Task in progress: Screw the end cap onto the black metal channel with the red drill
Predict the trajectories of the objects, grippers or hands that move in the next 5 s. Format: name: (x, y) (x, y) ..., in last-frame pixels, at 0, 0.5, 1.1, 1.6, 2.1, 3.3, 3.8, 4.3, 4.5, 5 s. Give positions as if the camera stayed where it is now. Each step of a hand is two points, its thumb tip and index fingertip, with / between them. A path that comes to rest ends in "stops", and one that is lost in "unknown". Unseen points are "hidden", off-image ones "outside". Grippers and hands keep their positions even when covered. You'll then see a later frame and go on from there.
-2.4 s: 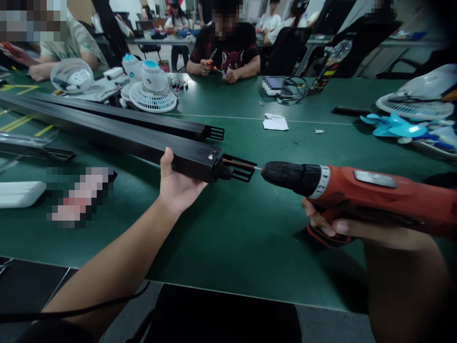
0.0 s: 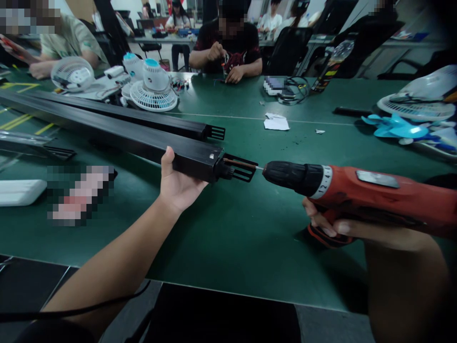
right hand: (325, 225)/(307, 213) (325, 226)/(307, 214) (323, 226)/(306, 214) (316, 222)/(308, 214) (317, 224)/(310, 217) (322, 217)/(310, 211) (323, 220)/(309, 213) (325, 224)/(307, 212) (323, 221)/(307, 212) (321, 219)/(309, 213)

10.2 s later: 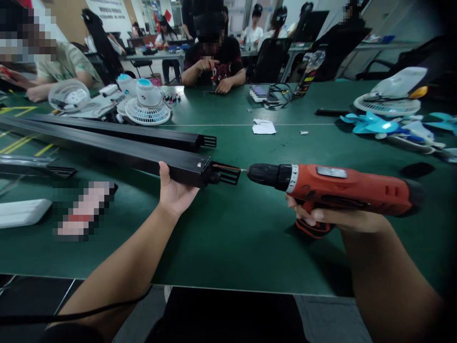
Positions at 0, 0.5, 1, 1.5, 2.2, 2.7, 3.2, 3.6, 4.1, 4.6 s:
red cordless drill: (326, 190) (327, 189) (330, 192) (330, 193) (331, 194) (329, 194) (330, 199) (328, 192) stops
right hand: (305, 213)/(290, 203) (312, 213)/(292, 198) (313, 219)/(291, 207) (315, 221)/(290, 208) (312, 222)/(290, 210) (310, 220)/(288, 209) (313, 236)/(288, 201) (320, 230)/(297, 161) (319, 233)/(296, 163) (310, 224)/(292, 210)

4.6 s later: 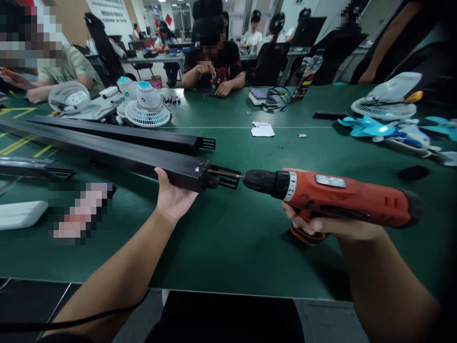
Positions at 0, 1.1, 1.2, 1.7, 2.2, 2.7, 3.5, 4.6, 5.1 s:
left hand: (155, 158)/(187, 151) (153, 159)/(184, 151) (153, 159)/(184, 151) (148, 160)/(182, 150) (152, 162)/(179, 154) (146, 163)/(179, 151) stops
right hand: (307, 227)/(290, 212) (303, 227)/(287, 218) (305, 228)/(287, 218) (307, 230)/(284, 182) (303, 231)/(284, 219) stops

